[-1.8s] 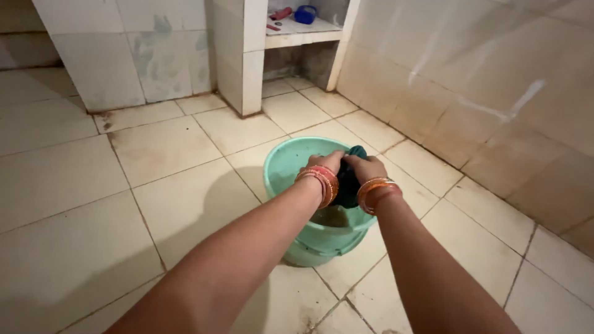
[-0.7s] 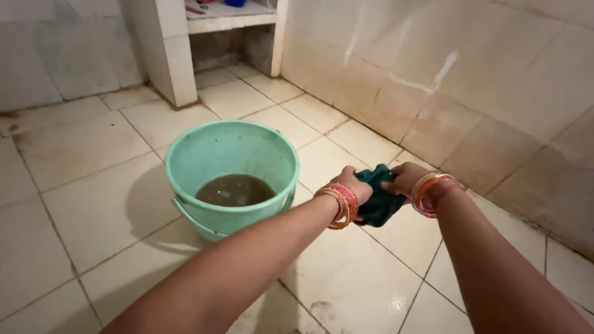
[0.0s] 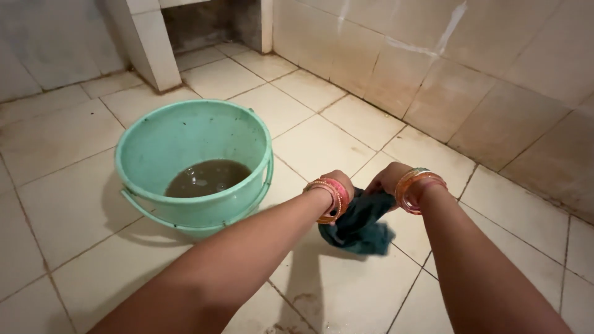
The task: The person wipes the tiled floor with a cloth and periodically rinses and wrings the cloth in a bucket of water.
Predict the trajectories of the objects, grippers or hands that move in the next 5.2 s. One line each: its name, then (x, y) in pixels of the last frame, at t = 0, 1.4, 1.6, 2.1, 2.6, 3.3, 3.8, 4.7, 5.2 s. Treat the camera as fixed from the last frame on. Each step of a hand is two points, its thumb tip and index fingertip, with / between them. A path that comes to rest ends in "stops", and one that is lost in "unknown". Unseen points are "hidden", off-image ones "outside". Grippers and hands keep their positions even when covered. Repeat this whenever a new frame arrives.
dark teal cloth: (359, 224) (392, 218) (366, 253) (357, 285) (349, 264) (371, 226) (378, 229) (370, 273) (356, 302)
left hand: (328, 214)/(326, 207) (381, 181)/(408, 158) (355, 226)/(370, 222) (349, 254)/(350, 234) (348, 249)/(346, 230) (370, 208)/(369, 196) (377, 212)/(378, 200) (369, 256)/(373, 240) (356, 283)/(359, 265)
right hand: (383, 192)/(362, 194) (429, 186)/(448, 179) (411, 241)/(413, 244) (361, 257)/(363, 237) (350, 249)/(353, 231) (372, 210)/(375, 196) (379, 212)/(384, 201) (372, 256)/(380, 241) (358, 283)/(366, 265)

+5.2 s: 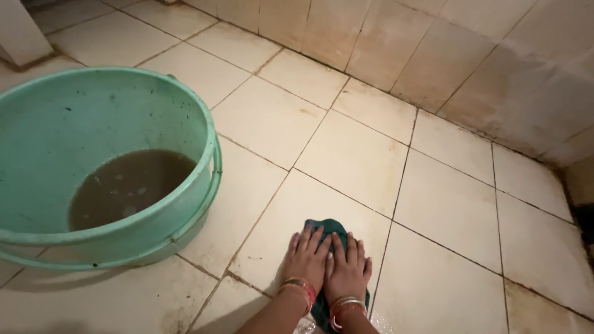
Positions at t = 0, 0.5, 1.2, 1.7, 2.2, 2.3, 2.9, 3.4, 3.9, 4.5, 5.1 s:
dark teal cloth: (331, 274) (333, 258) (331, 211) (327, 221) (313, 249) (311, 255) (287, 294) (281, 293) (274, 245) (262, 244) (240, 285)
left hand: (328, 255)/(328, 235) (330, 237)/(329, 218) (327, 192)/(327, 178) (323, 202)/(323, 188) (306, 232)/(306, 212) (303, 238)/(303, 218) (277, 280)/(272, 254) (275, 283)/(265, 254) (266, 228)/(262, 206) (254, 229)/(253, 207) (233, 272)/(226, 246)
right hand: (330, 254)/(335, 234) (332, 238)/(336, 218) (330, 192)/(333, 178) (326, 203)/(329, 186) (310, 232)/(313, 210) (307, 237)/(310, 216) (280, 277)/(279, 250) (277, 281)/(273, 252) (268, 228)/(269, 204) (257, 226)/(258, 205) (235, 269)/(233, 243)

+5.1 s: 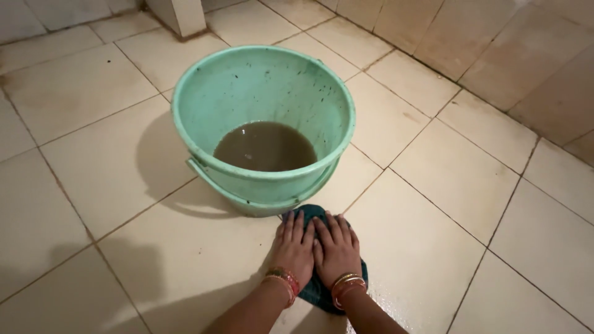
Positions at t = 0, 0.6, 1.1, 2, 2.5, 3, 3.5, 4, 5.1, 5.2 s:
dark teal cloth: (317, 257) (318, 298) (344, 291) (392, 248) (386, 251) (372, 264) (362, 287) (360, 318) (437, 291) (438, 288)
left hand: (313, 243)/(310, 219) (314, 294)/(309, 262) (342, 278)/(342, 250) (393, 230)/(395, 213) (390, 234)/(393, 216) (374, 248)/(378, 229) (363, 272)/(372, 249) (362, 307)/(373, 281) (443, 272)/(449, 253) (445, 271)/(451, 252)
right hand: (317, 241)/(318, 218) (317, 289)/(318, 259) (345, 277)/(350, 251) (396, 230)/(404, 213) (391, 236)/(400, 219) (375, 251)/(386, 232) (367, 272)/(380, 253) (366, 307)/(381, 283) (447, 272)/(459, 259) (449, 271)/(460, 257)

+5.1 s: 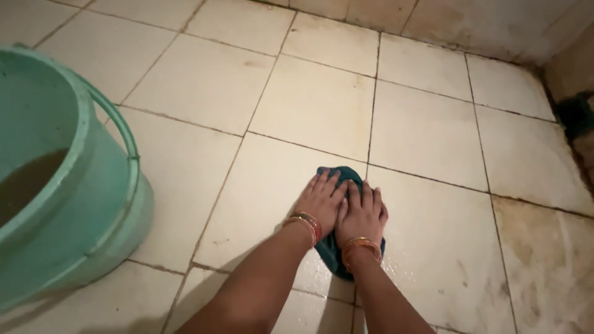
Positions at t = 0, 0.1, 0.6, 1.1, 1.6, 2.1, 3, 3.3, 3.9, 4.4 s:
dark teal cloth: (344, 223) (345, 219) (346, 253) (354, 312) outside (378, 312) (404, 242) (405, 253) (408, 311) outside
left hand: (344, 202)/(345, 180) (345, 199)/(346, 178) (347, 232)/(347, 208) (356, 289)/(356, 258) (364, 329)/(363, 291) (380, 289)/(380, 259) (406, 222)/(405, 201) (407, 232)/(407, 211) (411, 287)/(413, 259) outside/(408, 308)
right hand: (345, 201)/(353, 182) (346, 199)/(353, 180) (349, 232)/(355, 210) (357, 288)/(366, 261) (364, 324)/(375, 293) (381, 289)/(389, 261) (408, 223)/(414, 203) (409, 233)/(417, 213) (414, 288)/(424, 264) outside/(422, 314)

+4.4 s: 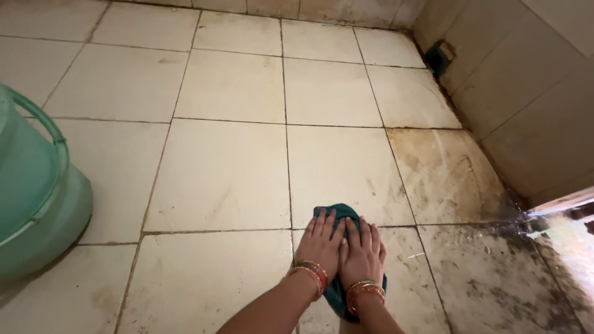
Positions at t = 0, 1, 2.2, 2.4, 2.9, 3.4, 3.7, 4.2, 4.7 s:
dark teal cloth: (343, 261) (365, 212) (391, 165) (397, 179) (397, 215) (383, 247) (391, 261) (451, 213) (415, 201)
left hand: (343, 242)/(340, 219) (365, 194)/(361, 178) (392, 149)/(389, 136) (397, 162)/(395, 149) (398, 201)/(395, 184) (377, 255)/(376, 221) (381, 267)/(369, 223) (420, 209)/(427, 182) (400, 208)/(405, 208)
right hand: (344, 241)/(350, 219) (365, 194)/(369, 177) (390, 149)/(396, 136) (395, 163)/(401, 149) (395, 201)/(401, 185) (379, 249)/(387, 211) (389, 265)/(406, 230) (447, 211)/(458, 178) (424, 227)/(433, 221)

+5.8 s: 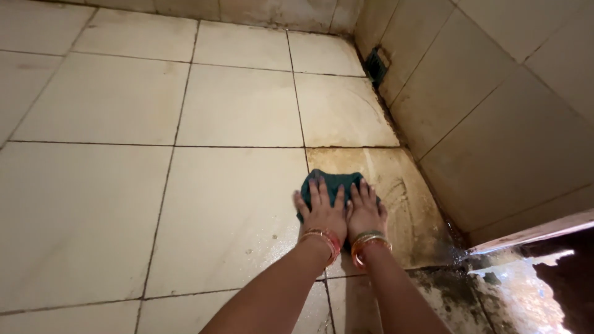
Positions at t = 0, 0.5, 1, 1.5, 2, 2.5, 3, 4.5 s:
dark teal cloth: (338, 204) (356, 179) (372, 179) (384, 208) (383, 253) (371, 301) outside (315, 278)
left hand: (347, 205)/(339, 187) (369, 172)/(362, 159) (384, 179)/(382, 168) (391, 212)/(393, 198) (385, 261)/(391, 243) (379, 317)/(381, 294) outside/(350, 328) (309, 287)/(317, 257)
right hand: (349, 202)/(354, 185) (371, 173)/(375, 160) (386, 178)/(399, 168) (396, 209)/(414, 198) (391, 255)/(416, 243) (380, 303)/(410, 289) outside/(383, 324) (317, 276)/(331, 249)

